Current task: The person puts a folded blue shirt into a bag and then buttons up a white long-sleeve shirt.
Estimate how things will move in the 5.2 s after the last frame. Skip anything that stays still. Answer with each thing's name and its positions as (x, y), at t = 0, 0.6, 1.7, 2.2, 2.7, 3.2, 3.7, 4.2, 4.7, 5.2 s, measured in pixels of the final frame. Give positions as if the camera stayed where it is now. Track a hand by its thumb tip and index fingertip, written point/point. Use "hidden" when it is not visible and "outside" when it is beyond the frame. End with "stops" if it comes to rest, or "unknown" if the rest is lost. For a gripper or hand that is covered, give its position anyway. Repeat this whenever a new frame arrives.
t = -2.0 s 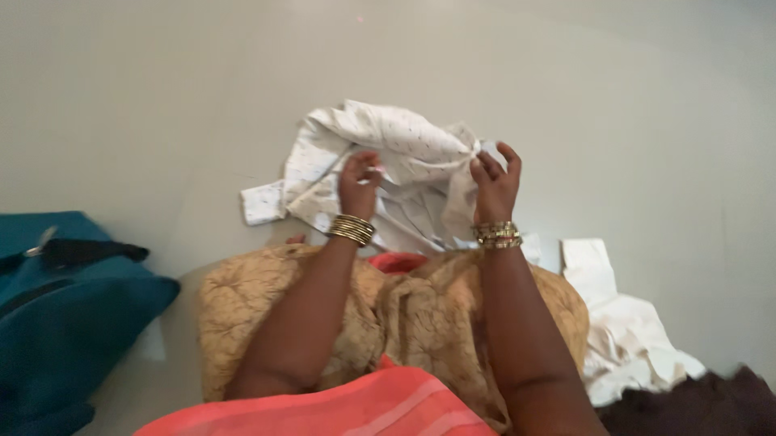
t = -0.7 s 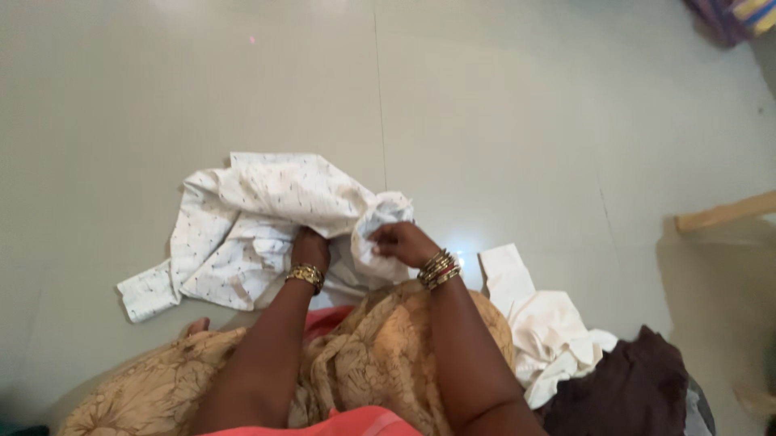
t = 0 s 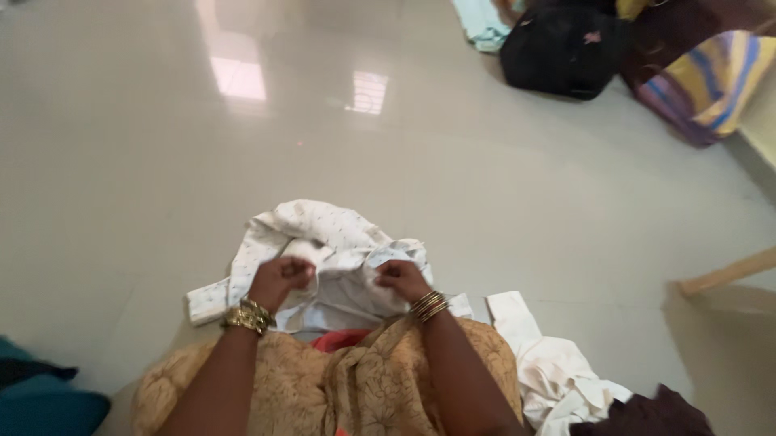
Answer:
white patterned long-sleeve shirt: (327, 257) (313, 259) stops
left hand: (314, 275)/(316, 269) (356, 283)/(356, 280) (352, 282)/(352, 278) (350, 281)/(349, 278) (349, 279)/(351, 278) (351, 277)/(349, 278) (348, 273)/(352, 276) (352, 276)/(352, 273) (357, 281)/(358, 279) (358, 283)/(357, 283)
right hand: (379, 280)/(378, 275) (378, 274)/(386, 261) (353, 278)/(363, 260) (360, 274)/(369, 259) (355, 280)/(368, 259) (347, 281)/(360, 259) (347, 282)/(361, 258) (355, 279)/(367, 257) (361, 273)/(371, 252) (362, 276)/(369, 257)

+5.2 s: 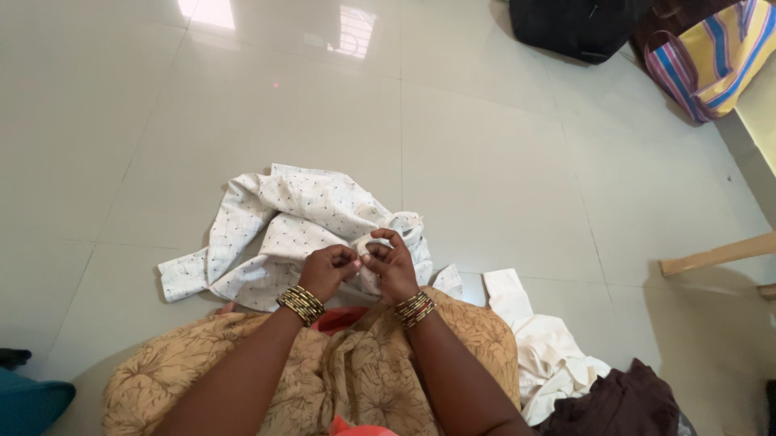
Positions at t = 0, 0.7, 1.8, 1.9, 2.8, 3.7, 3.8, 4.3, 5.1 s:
left hand: (360, 264)/(358, 263) (360, 267)/(356, 265) (359, 267)/(359, 266) (359, 266)/(359, 266) (362, 263)/(364, 262) (356, 259)/(356, 254) (355, 259)/(354, 254) (353, 260)/(353, 254) (348, 252)/(347, 255)

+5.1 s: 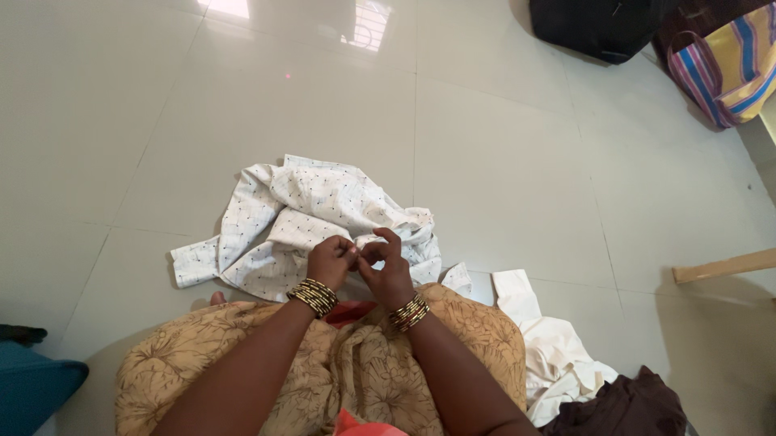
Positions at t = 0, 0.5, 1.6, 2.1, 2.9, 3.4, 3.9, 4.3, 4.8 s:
white patterned long-sleeve shirt: (321, 225) (322, 228) (318, 230) (324, 231) (329, 240) (367, 219) (368, 228) (404, 263) (351, 223)
left hand: (356, 249)/(355, 252) (354, 247)/(351, 246) (356, 227)/(350, 229) (357, 241)/(351, 240) (322, 233)/(306, 210) (315, 199)/(295, 176) (307, 218)/(287, 213) (336, 146)/(303, 107) (338, 201)/(330, 168)
right hand: (359, 259)/(377, 230) (365, 254)/(384, 231) outside (644, 373)/(597, 384) (391, 239)/(403, 223) (464, 178)/(476, 149) (587, 172)/(588, 166) (714, 189)/(705, 183) (469, 172)/(463, 162)

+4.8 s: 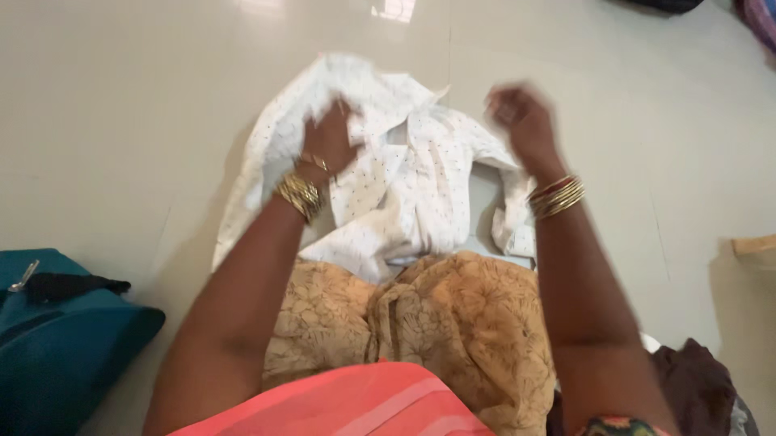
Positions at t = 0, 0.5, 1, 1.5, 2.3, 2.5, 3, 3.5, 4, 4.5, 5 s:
white patterned long-sleeve shirt: (382, 170) (380, 168) (374, 166) (371, 165) stops
left hand: (369, 148)/(361, 115) (339, 249)/(337, 242) (364, 224)/(363, 196) (377, 185)/(372, 185) (374, 184)/(370, 183) (375, 186)/(370, 184) (379, 187)/(375, 183) (376, 211)/(362, 185) (381, 224)/(370, 200) (368, 209)/(366, 197) (372, 188)/(370, 181)
right hand: (501, 109)/(495, 98) (420, 245)/(423, 216) (398, 206)/(401, 194) (381, 198)/(382, 185) (381, 181)/(380, 184) (379, 182)/(383, 185) (384, 174)/(381, 183) (398, 170)/(396, 174) (371, 184)/(376, 165) (395, 182)/(397, 169) (395, 185)/(389, 171)

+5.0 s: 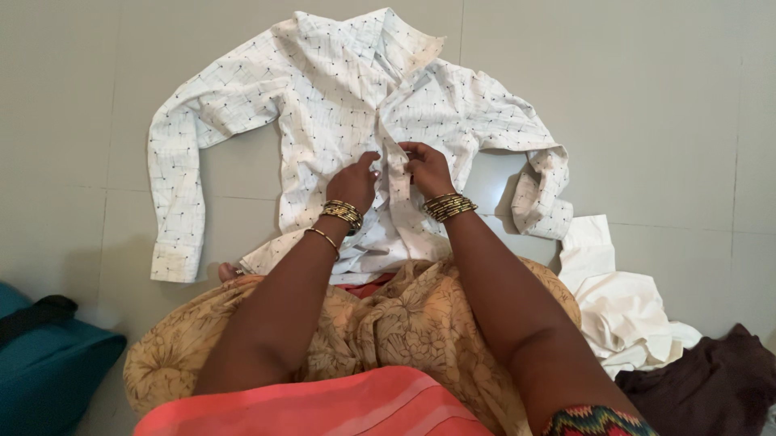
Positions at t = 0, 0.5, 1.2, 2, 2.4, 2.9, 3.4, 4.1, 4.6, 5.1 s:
left hand: (379, 175)/(377, 165) (376, 165)/(372, 164) (382, 160)/(381, 155) (385, 159)/(382, 156) (384, 158)/(382, 154) (383, 155)/(371, 136) (381, 152)/(362, 136) (387, 148)/(367, 131) (366, 170)/(361, 160) (378, 177)/(371, 166)
right hand: (407, 166)/(399, 148) (395, 162)/(399, 160) (394, 159)/(401, 157) (398, 157)/(396, 158) (398, 155)/(396, 162) (387, 163)/(393, 158) (391, 156)/(393, 156) (397, 146)/(394, 152) (395, 197)/(398, 181) (399, 180)/(399, 177)

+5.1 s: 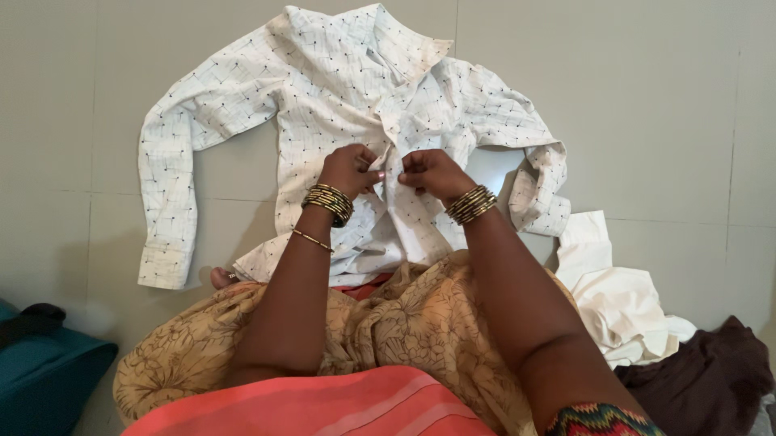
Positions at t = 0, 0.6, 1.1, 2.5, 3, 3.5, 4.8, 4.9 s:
left hand: (380, 176)/(372, 165) (397, 164)/(397, 161) (402, 164)/(400, 160) (395, 162)/(395, 156) (393, 155)/(387, 158) (386, 154)/(381, 157) (373, 194)/(371, 160) (368, 191)/(364, 149)
right hand: (401, 179)/(401, 176) (407, 166)/(411, 143) (408, 160)/(419, 135) (408, 161)/(419, 142) (395, 166)/(410, 139) (394, 161)/(410, 140) (419, 161)/(432, 138) (421, 167)/(431, 137)

